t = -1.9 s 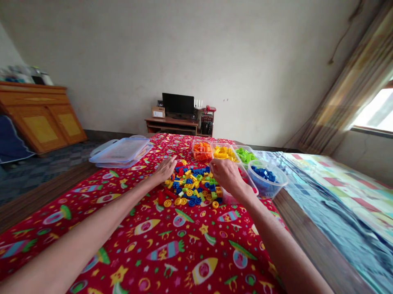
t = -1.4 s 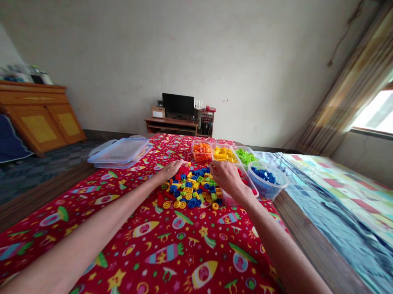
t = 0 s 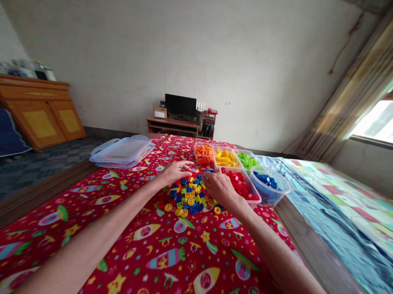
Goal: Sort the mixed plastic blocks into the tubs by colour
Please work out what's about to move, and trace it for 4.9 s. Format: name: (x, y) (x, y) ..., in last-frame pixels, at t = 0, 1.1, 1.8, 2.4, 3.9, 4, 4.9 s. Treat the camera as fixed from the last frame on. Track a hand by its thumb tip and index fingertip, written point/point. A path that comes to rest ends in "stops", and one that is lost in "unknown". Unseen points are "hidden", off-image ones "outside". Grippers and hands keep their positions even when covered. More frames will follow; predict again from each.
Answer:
bunch of red blocks: (195, 174) (235, 178) hidden hidden hidden hidden hidden
left hand: (193, 174)/(194, 165) (184, 164)/(187, 164) (176, 193)/(181, 192) (177, 188)/(179, 194) (201, 178)/(206, 164) (196, 172)/(200, 166) (198, 179)/(200, 173)
right hand: (207, 179)/(205, 182) (239, 169)/(236, 167) (222, 172)/(220, 178) (211, 181)/(212, 188) (206, 170)/(201, 175) (206, 172)/(203, 174) (198, 176)/(198, 179)

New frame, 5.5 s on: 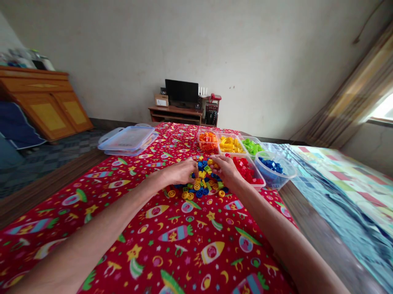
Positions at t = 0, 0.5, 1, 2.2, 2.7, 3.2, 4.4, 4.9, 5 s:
bunch of yellow blocks: (212, 164) (202, 161) (203, 166) (227, 143) hidden hidden hidden hidden hidden
left hand: (195, 183)/(197, 181) (199, 164)/(200, 162) (194, 154)/(195, 160) (179, 155)/(183, 160) (186, 159)/(193, 159) (184, 153)/(193, 152) (192, 161)/(194, 162) (192, 165)/(192, 164) (193, 160)/(193, 159)
right hand: (210, 156)/(211, 158) (201, 166)/(200, 160) (203, 166)/(201, 168) (226, 138)/(225, 142) (205, 168)/(198, 164) (201, 168)/(193, 162) (193, 167)/(197, 161) (193, 160)/(199, 157) (192, 158)/(198, 157)

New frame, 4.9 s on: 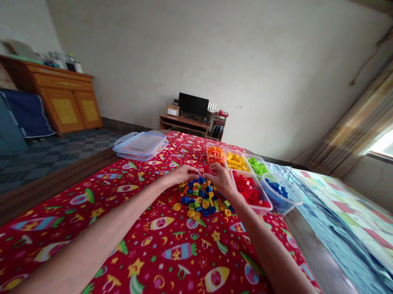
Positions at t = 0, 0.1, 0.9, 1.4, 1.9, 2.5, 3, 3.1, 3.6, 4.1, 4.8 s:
bunch of red blocks: hidden (203, 172) (205, 176) (214, 169) (250, 181) hidden hidden hidden hidden hidden hidden
left hand: (202, 178)/(200, 177) (203, 173)/(202, 173) (211, 171)/(210, 172) (208, 162)/(211, 166) (200, 170)/(201, 170) (187, 192)/(183, 188) (189, 183)/(189, 184) (191, 183)/(192, 184) (191, 188)/(199, 190) (192, 188)/(194, 188) (211, 179)/(210, 176)
right hand: (204, 173)/(209, 171) (203, 171)/(208, 171) (202, 181)/(201, 168) (212, 174)/(209, 168) (253, 181)/(250, 176) (233, 169)/(230, 172) (218, 180)/(216, 185) (219, 180)/(217, 184) (216, 183)/(214, 187) (218, 182)/(217, 185) (202, 182)/(205, 182)

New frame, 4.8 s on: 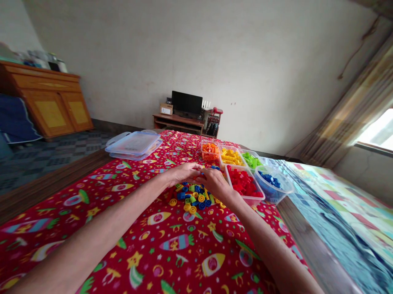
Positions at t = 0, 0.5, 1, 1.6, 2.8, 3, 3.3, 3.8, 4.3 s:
left hand: (205, 174)/(204, 171) (206, 175)/(203, 165) (203, 163)/(206, 167) (194, 157)/(197, 159) (188, 166)/(191, 166) (193, 167)/(198, 168) (193, 167)/(198, 166) (196, 175)/(199, 171) (195, 181)/(200, 176)
right hand: (197, 177)/(200, 177) (200, 179)/(201, 177) (198, 176)/(200, 176) (200, 179)/(201, 180) (218, 157)/(215, 162) (217, 164)/(215, 170) (217, 174)/(211, 171) (217, 171)/(210, 165) (212, 177)/(205, 172)

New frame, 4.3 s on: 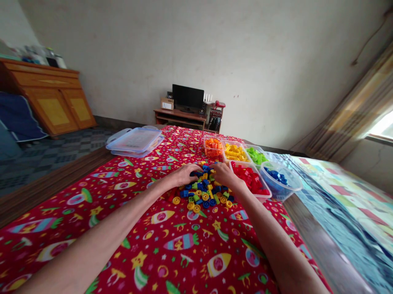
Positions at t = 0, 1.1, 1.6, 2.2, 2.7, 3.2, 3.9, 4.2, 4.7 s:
bunch of yellow blocks: hidden hidden (201, 169) (201, 168) (206, 167) (203, 166) (234, 149) (234, 149) hidden
left hand: (198, 178)/(203, 173) (194, 174)/(197, 175) (201, 177)/(203, 177) (201, 174)/(201, 172) (211, 166)/(208, 157) (195, 156)/(198, 155) (186, 164)/(191, 164) (186, 164)/(192, 165) (186, 166)/(187, 168)
right hand: (216, 173)/(209, 169) (214, 174)/(209, 174) (215, 172)/(212, 173) (207, 168)/(206, 171) (204, 158)/(203, 161) (204, 163)/(206, 168) (234, 135)/(233, 140) (232, 137)/(230, 139) (217, 163)/(214, 166)

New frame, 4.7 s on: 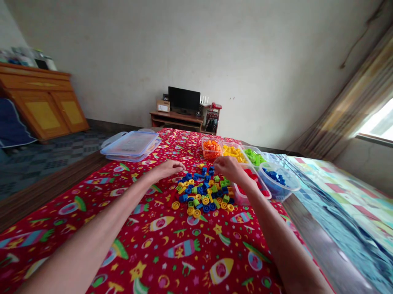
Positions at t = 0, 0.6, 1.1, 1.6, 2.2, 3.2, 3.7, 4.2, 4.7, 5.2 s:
bunch of yellow blocks: hidden hidden (197, 176) hidden hidden (200, 173) (208, 166) (235, 153) hidden hidden
left hand: (185, 169)/(186, 171) (186, 184)/(193, 183) (187, 177)/(190, 178) (183, 178)/(186, 180) (185, 179)/(187, 181) (196, 162)/(196, 163) (185, 170)/(188, 170) (186, 170)/(188, 170) (186, 169)/(188, 168) (184, 168)/(188, 164)
right hand: (217, 166)/(213, 169) (210, 174)/(208, 178) (201, 178)/(200, 181) (197, 182)/(194, 182) (195, 185)/(193, 182) (198, 164)/(197, 168) (208, 162)/(211, 166) (239, 135)/(239, 141) (207, 165)/(207, 168) (195, 174)/(192, 177)

